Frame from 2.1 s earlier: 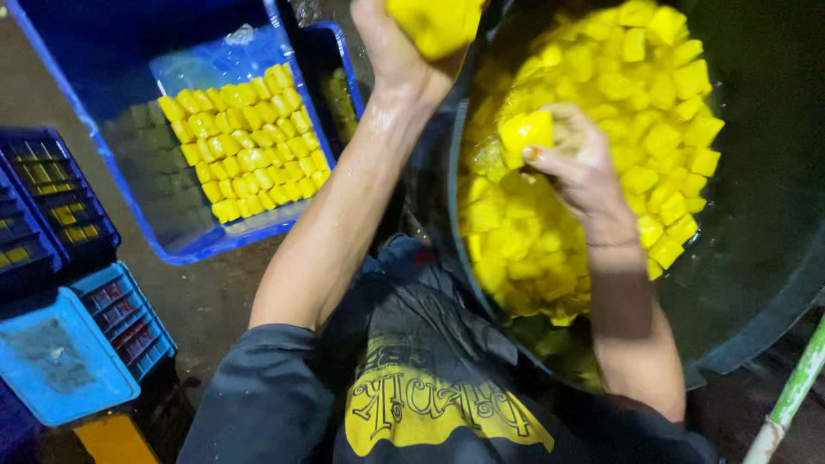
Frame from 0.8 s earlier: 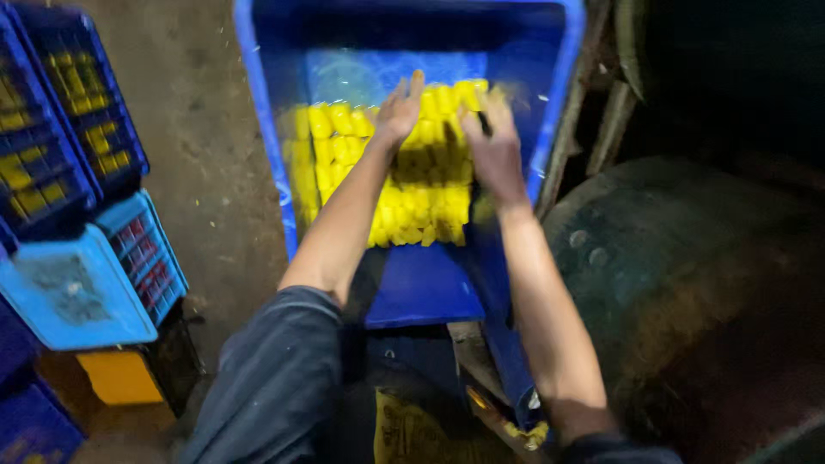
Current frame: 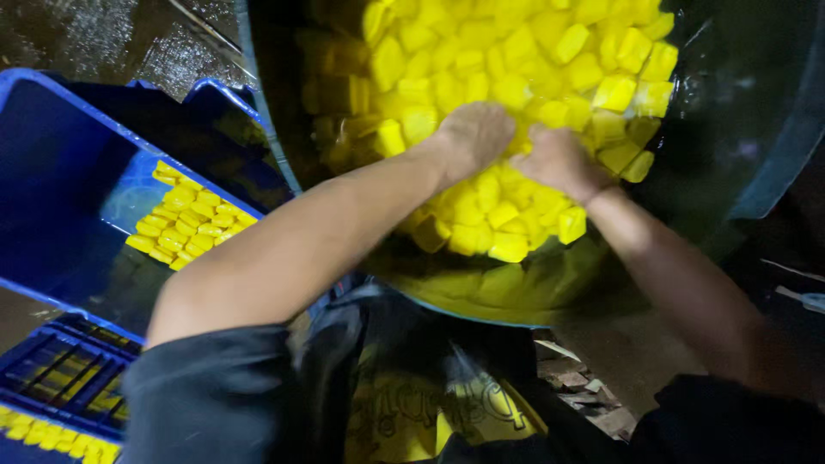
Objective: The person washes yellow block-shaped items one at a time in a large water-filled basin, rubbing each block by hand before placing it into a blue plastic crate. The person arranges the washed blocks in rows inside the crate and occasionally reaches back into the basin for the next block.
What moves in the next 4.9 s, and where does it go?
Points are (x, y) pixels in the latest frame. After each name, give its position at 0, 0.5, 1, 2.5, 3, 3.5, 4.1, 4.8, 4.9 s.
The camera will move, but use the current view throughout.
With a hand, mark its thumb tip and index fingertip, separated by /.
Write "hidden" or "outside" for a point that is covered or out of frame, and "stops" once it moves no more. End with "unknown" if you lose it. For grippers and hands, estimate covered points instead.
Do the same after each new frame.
stack of yellow blocks: hidden hidden outside hidden (186, 218) (103, 209) hidden hidden hidden
yellow block: hidden hidden hidden (433, 124) (191, 219) hidden hidden hidden hidden
left hand: (490, 147)/(491, 140) (471, 108)/(472, 104) (481, 3)/outside unknown
right hand: (513, 167)/(525, 157) (530, 91)/(525, 84) outside (438, 137)/(414, 105) (164, 259)/(118, 210) (92, 213)/(93, 190) (156, 256)/(154, 229) (493, 158)/(494, 129) (486, 153)/(481, 134)

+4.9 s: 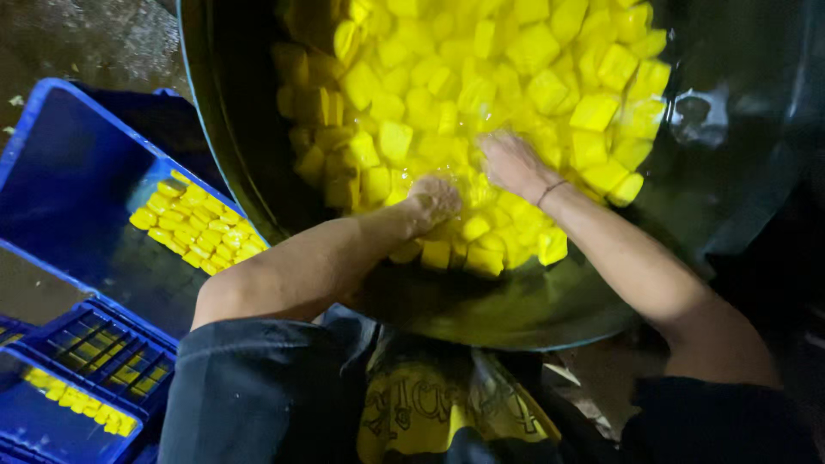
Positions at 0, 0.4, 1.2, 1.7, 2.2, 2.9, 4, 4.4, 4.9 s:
stack of yellow blocks: hidden (499, 87) (477, 7) outside (315, 87) (198, 208) hidden hidden hidden
yellow block: hidden hidden hidden hidden (358, 1) (201, 207) hidden hidden hidden
left hand: (441, 210)/(447, 202) (492, 111)/(493, 79) outside outside unknown
right hand: (482, 161)/(478, 142) (508, 32)/(525, 27) (491, 13)/outside outside (351, 12)/outside (177, 238)/(137, 187) (181, 283)/(172, 250) (486, 200)/(495, 180) (494, 163)/(475, 155)

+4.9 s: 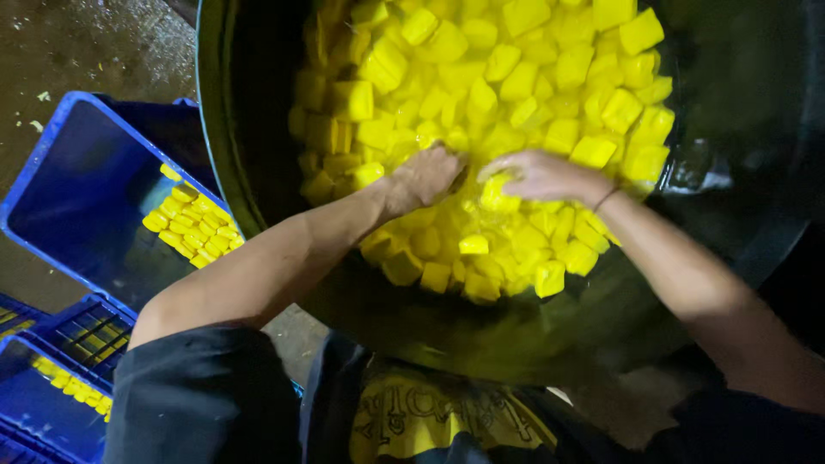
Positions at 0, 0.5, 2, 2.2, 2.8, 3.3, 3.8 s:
stack of yellow blocks: hidden hidden hidden (217, 129) (165, 194) hidden hidden
yellow block: hidden hidden (397, 63) (276, 169) (166, 188) hidden hidden
left hand: (455, 178)/(454, 172) (467, 122)/(466, 117) unknown
right hand: (510, 188)/(491, 178) (479, 42)/(476, 28) (395, 71)/(377, 27) (266, 185)/(254, 132) (132, 204)/(135, 194) (139, 209)/(144, 175) (295, 226)/(303, 202)

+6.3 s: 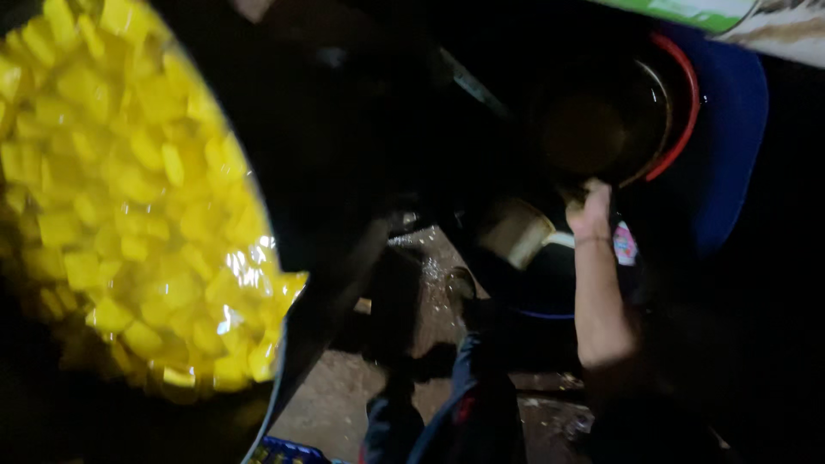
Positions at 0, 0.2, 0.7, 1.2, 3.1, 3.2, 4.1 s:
brass-colored water scoop: (601, 119) (598, 176) (405, 351) (217, 342) hidden hidden outside
left hand: (118, 415)/(68, 429) (117, 435)/(61, 448) (126, 427)/(101, 431) (199, 367)/(175, 371) (49, 350)/(15, 314) (47, 280)/(21, 258) (132, 444)/(125, 400)
right hand: (583, 174)/(580, 166) (581, 240)/(585, 246) (426, 427)/(416, 412) (224, 380)/(218, 361) (210, 417)/(198, 448) outside (195, 444)/(199, 440)

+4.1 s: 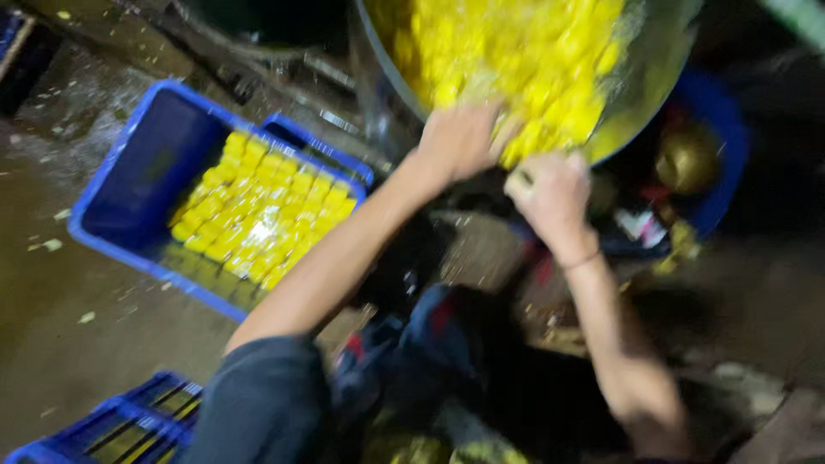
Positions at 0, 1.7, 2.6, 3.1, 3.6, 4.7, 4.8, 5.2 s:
stack of yellow blocks: hidden hidden outside outside (274, 31) (329, 229) (325, 217) hidden
yellow block: hidden hidden hidden hidden (424, 37) (337, 222) hidden hidden
left hand: (516, 120)/(502, 101) (456, 49)/(456, 44) outside outside (242, 45)/(248, 21) (324, 219)/(337, 226) (324, 221)/(337, 231) (378, 14)/(359, 11)
right hand: (508, 161)/(523, 154) outside outside (480, 13)/outside (428, 41)/(409, 26) (323, 247)/(328, 223) (319, 238)/(317, 213) (450, 52)/(447, 31)

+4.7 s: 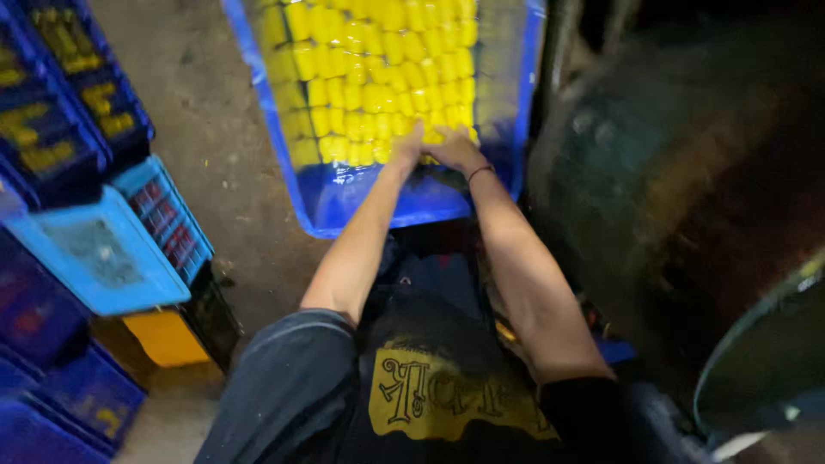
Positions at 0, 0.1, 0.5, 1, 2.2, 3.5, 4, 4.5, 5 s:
stack of yellow blocks: hidden hidden hidden hidden (803, 203) hidden (510, 193) (365, 145) hidden
yellow block: hidden hidden hidden hidden hidden (785, 266) (514, 200) hidden hidden
left hand: (427, 108)/(423, 113) (425, 111)/(419, 120) (820, 199)/(824, 169) (613, 199)/(614, 194) (797, 178)/(805, 172) unknown
right hand: (402, 148)/(426, 118) (416, 153)/(438, 115) (778, 327)/(805, 302) (623, 248)/(637, 226) outside (785, 283)/(794, 241) (494, 240)/(514, 152) (328, 149)/(351, 124) (526, 281)/(524, 230)

